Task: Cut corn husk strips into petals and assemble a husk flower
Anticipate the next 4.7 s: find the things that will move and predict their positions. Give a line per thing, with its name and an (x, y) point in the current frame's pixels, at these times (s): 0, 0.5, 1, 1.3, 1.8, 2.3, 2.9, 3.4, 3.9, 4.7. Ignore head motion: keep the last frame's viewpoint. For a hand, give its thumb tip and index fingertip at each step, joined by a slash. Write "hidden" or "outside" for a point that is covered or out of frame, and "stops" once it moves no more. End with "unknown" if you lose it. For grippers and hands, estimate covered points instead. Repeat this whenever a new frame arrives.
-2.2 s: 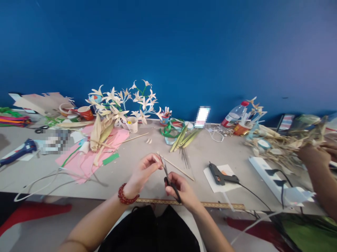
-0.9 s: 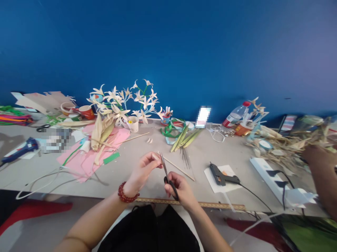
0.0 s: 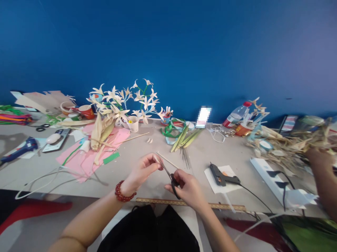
left hand: (162, 164)/(162, 165) (162, 165)/(162, 165) (163, 164)/(162, 165) (163, 165)/(164, 165) (162, 166)/(163, 166) (162, 167)/(163, 166) (161, 167)/(163, 167) (162, 167)/(159, 170) (159, 166)/(158, 170) (158, 168)/(156, 171)
right hand: (167, 186)/(179, 185) (167, 185)/(178, 185) (166, 186)/(179, 185) (166, 185)/(179, 185) (167, 185)/(180, 185) (166, 186)/(180, 185) (166, 186)/(180, 185) (167, 183)/(181, 184) (171, 182)/(174, 174) (172, 180)/(173, 174)

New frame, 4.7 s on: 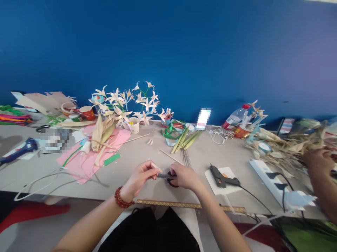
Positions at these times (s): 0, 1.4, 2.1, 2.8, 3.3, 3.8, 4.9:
small corn husk petal: (159, 169) (163, 170) (166, 170) stops
left hand: (160, 169)/(158, 173) (161, 169)/(161, 172) (163, 170)/(164, 172) (163, 168)/(163, 171) (166, 167)/(167, 172) (166, 167)/(168, 168) (161, 170)/(164, 175)
right hand: (173, 182)/(174, 176) (166, 171)/(166, 173) (170, 172)/(170, 175) (173, 172)/(173, 175) (174, 171)/(173, 173) (174, 171)/(174, 173) (176, 168)/(175, 171)

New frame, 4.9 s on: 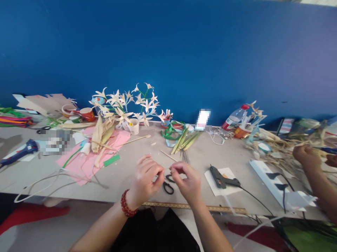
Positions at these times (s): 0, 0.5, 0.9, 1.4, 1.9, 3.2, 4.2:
right hand: (176, 168)/(174, 171) (170, 170)/(168, 171) (174, 170)/(171, 166) (177, 166)/(175, 165) (175, 167)/(173, 165) (174, 165)/(174, 169) (170, 172)/(169, 178)

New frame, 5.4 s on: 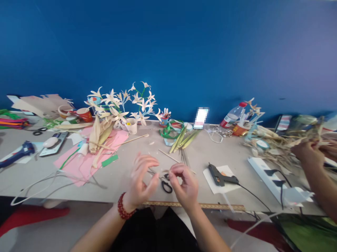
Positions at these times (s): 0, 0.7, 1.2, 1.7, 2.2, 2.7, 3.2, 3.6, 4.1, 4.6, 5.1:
left hand: (156, 172)/(159, 168) (163, 170)/(166, 171) (164, 171)/(166, 173) (164, 171)/(166, 173) (163, 171)/(167, 170) (163, 172)/(164, 177) (162, 171)/(163, 176) (161, 170)/(162, 176) (160, 170)/(162, 174) (159, 170)/(161, 175) (156, 172)/(164, 171)

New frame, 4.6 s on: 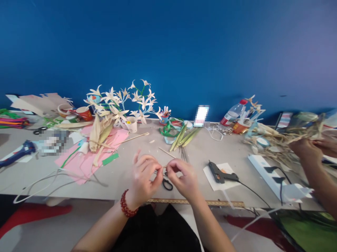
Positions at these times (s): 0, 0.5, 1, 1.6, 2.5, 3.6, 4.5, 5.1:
small corn husk petal: (164, 169) (165, 168) (165, 172) (165, 177) (162, 174) (168, 173) (166, 170) (157, 164)
left hand: (159, 168)/(161, 172) (156, 169)/(164, 168) (159, 168)/(159, 172) (160, 172)/(158, 176) (157, 171)/(155, 175) (158, 173)/(158, 177) (159, 170)/(158, 174) (156, 166)/(154, 167)
right hand: (171, 167)/(170, 171) (169, 167)/(167, 175) (168, 174)/(167, 176) (173, 172)/(171, 175) (172, 172)/(172, 175) (171, 171)/(174, 175) (171, 169)/(172, 172) (167, 174)/(169, 173)

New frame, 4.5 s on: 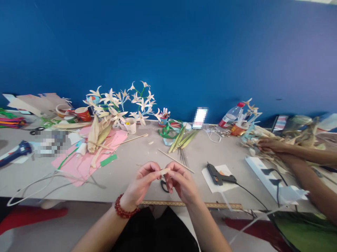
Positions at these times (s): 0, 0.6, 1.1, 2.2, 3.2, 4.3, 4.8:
small corn husk petal: (165, 172) (156, 166) (152, 158) (153, 158) (155, 157) (153, 160) (152, 160)
left hand: (159, 172)/(157, 176) (155, 167)/(153, 169) (151, 162)/(149, 164) (154, 164)/(155, 164) (154, 164)/(154, 167) stops
right hand: (170, 171)/(171, 174) (166, 176)/(168, 175) (170, 181)/(171, 181) (159, 186)/(167, 182) (162, 185)/(169, 183) (163, 185)/(171, 184) (165, 182)/(172, 183)

